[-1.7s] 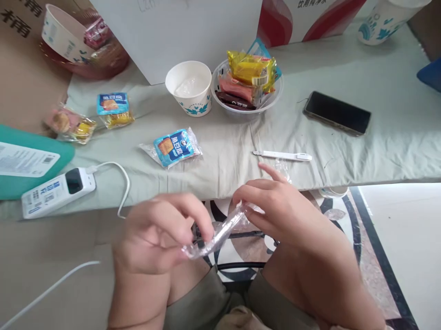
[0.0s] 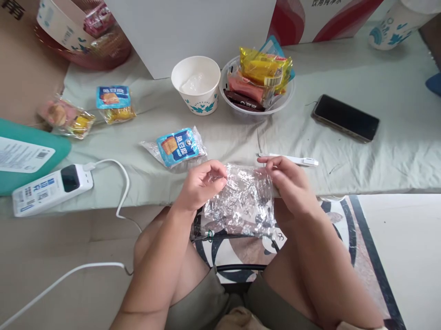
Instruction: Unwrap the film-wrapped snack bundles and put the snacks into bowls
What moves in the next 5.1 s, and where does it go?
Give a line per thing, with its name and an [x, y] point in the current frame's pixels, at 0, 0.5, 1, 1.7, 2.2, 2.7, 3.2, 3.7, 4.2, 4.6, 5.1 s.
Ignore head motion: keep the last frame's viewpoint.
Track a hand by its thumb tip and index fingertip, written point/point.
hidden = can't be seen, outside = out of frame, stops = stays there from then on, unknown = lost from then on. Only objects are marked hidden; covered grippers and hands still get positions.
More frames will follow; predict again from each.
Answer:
clear plastic film sheet: [239, 200] [244, 189] [246, 179] [247, 179] [250, 168] [252, 167] [244, 156] [242, 174] [252, 177] [257, 169] [183, 75]
left hand: [228, 178]/[225, 179] [231, 181]/[232, 169] [231, 182]/[229, 167] [231, 175]/[236, 162] [234, 175]/[238, 154] [247, 171]/[229, 134] [229, 160]/[233, 153] [222, 173]/[219, 164] [258, 185]/[255, 164] [250, 174]/[251, 162] [239, 146]/[235, 152]
right hand: [266, 171]/[263, 173] [262, 184]/[263, 159] [264, 179]/[264, 154] [264, 171]/[267, 150] [266, 174]/[267, 163] [260, 166]/[262, 162] [250, 156]/[248, 152] [262, 174]/[259, 168] [251, 184]/[257, 184] [252, 178]/[262, 175] [195, 67]/[181, 61]

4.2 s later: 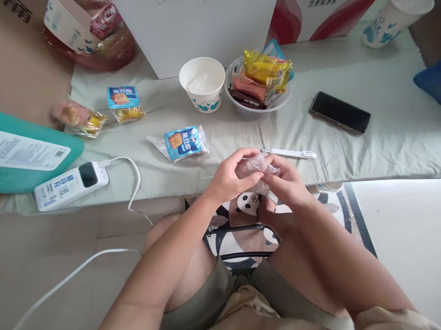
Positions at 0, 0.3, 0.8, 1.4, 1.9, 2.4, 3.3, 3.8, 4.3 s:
clear plastic film sheet: [256, 168] [260, 161] [191, 76] [196, 78] [199, 79] [199, 79] hidden hidden hidden
clear plastic bowl of snacks: [259, 81] [259, 81] [259, 81] [259, 81] [259, 81] [260, 94] [298, 55] [400, 40] outside
left hand: [262, 174]/[259, 156] [255, 165]/[255, 155] [245, 140]/[241, 146] [229, 134]/[228, 142] [242, 141]/[239, 135] [247, 143]/[237, 128] [301, 74]/[289, 69] [383, 61]/[378, 47] [388, 27]/[394, 17]
right hand: [257, 173]/[262, 174] [257, 169]/[265, 166] [202, 69]/[191, 64] [186, 76]/[188, 82] [264, 133]/[267, 109] [277, 120]/[276, 115] [308, 81]/[304, 80] [389, 67]/[389, 69] [382, 47]/[392, 26]

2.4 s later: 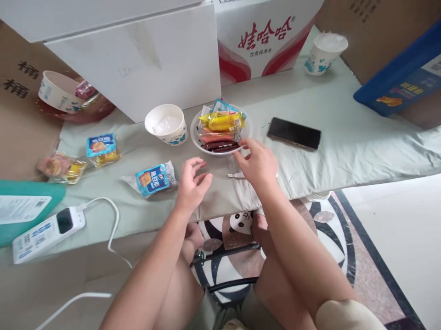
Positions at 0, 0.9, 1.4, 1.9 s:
clear plastic bowl of snacks: [221, 128] [250, 93] [333, 71] [331, 37]
left hand: [211, 175]/[202, 162] [250, 111]/[239, 108] [321, 89]/[312, 81] [319, 63]/[322, 56]
right hand: [235, 151]/[236, 146] [258, 115]/[257, 113] [328, 93]/[330, 93] [323, 75]/[327, 59]

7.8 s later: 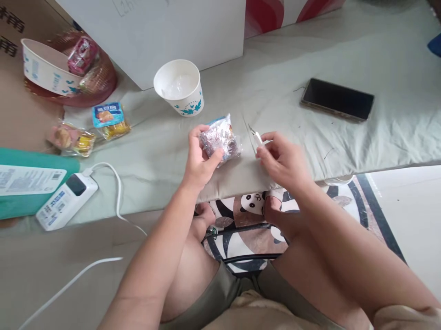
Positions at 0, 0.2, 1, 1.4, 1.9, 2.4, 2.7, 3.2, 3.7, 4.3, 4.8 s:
blue and dark red snack bundle: [219, 140] [222, 141] [211, 133] [224, 149] [225, 149] [235, 149] [235, 149] [231, 144] [216, 159] [204, 152] [213, 151]
white utility knife: [258, 139] [238, 154] [264, 139] [289, 138] stops
pink ribbed plastic bowl: [74, 81] [74, 81] [74, 81] [74, 81] [74, 81] [74, 81] [74, 81] [74, 81] [74, 81] [58, 77] [70, 60]
white paper cup with teal print: [48, 70] [48, 70] [48, 70] [48, 70] [48, 70] [48, 70] [48, 70] [48, 70] [48, 70] [8, 61] outside
pink and green wrapped snack bundle: [85, 62] [85, 62] [85, 62] [85, 62] [85, 62] [85, 62] [85, 62] [85, 62] [85, 62] [68, 67] [51, 92]
clear plastic film wrapper: hidden hidden hidden hidden [196, 144] [210, 143] [222, 119] [229, 114] [221, 141] [212, 175] [222, 175]
left hand: [224, 152]/[209, 128] [232, 160]/[215, 130] [205, 135]/[190, 124] [224, 160]/[215, 140] [187, 134]/[181, 142] [213, 152]/[209, 144] [201, 141]/[195, 139] [221, 156]/[225, 147] [215, 161]/[219, 154] [197, 159]/[203, 151] [208, 162]/[214, 153]
right hand: [255, 149]/[255, 146] [234, 152]/[235, 164] [263, 143]/[260, 141] [245, 152]/[243, 131] [267, 149]/[260, 152] [259, 154]/[254, 138] [250, 159]/[251, 158] [244, 162]/[245, 165] [98, 114]/[89, 115] [70, 87]/[74, 89] [38, 50]/[22, 47]

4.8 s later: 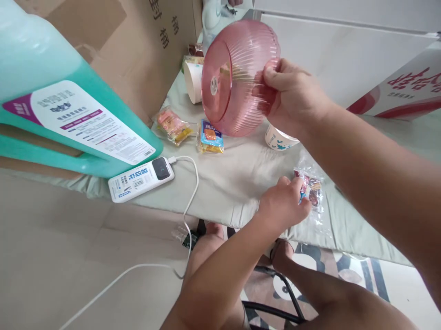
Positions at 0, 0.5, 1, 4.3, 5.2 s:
pink ribbed plastic bowl: [241, 79] [278, 60] outside [379, 144] [379, 144]
white paper cup with teal print: [195, 81] [195, 81] [195, 81] outside outside
white paper cup with teal print: [198, 29] [198, 29] [198, 29] outside hidden
pink and green wrapped snack bundle: [228, 98] [245, 123] stops
clear plastic film wrapper: [314, 215] [310, 164] [316, 162] stops
left hand: [305, 198]/[301, 189] [304, 197]/[302, 190] [316, 198]/[303, 173] [313, 192]/[301, 171] [309, 196]/[296, 188]
right hand: [258, 75]/[268, 75] outside/[280, 77] outside/[422, 164] outside [309, 207]/[311, 197]

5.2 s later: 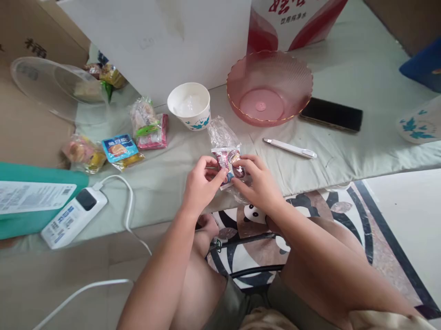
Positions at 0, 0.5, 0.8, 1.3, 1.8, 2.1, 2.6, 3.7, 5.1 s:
blue and dark red snack bundle: [227, 165] [225, 165] [224, 169] [220, 164] [225, 164] [215, 160] [223, 163] [229, 165] [285, 142]
white utility knife: [291, 148] [291, 148] [291, 148] [276, 143] [246, 164] [240, 172] [271, 154] [289, 161] hidden
clear plastic film wrapper: [222, 135] [219, 132] [218, 129] [215, 127] [222, 122] [199, 119] [210, 124] [226, 134] [219, 158]
left hand: [226, 169]/[217, 166] [229, 165]/[216, 151] [233, 166]/[219, 155] [220, 162]/[215, 151] [236, 167]/[218, 152] [222, 160]/[203, 146] [230, 162]/[213, 149] [238, 176]/[231, 167] [172, 156]/[174, 160]
right hand: [232, 179]/[230, 169] [243, 167]/[243, 172] [239, 180]/[240, 178] [278, 150]/[279, 137] [244, 168]/[241, 177] [239, 183]/[245, 194] [274, 157]/[271, 150] [256, 173]/[243, 174] [292, 159]/[293, 130]

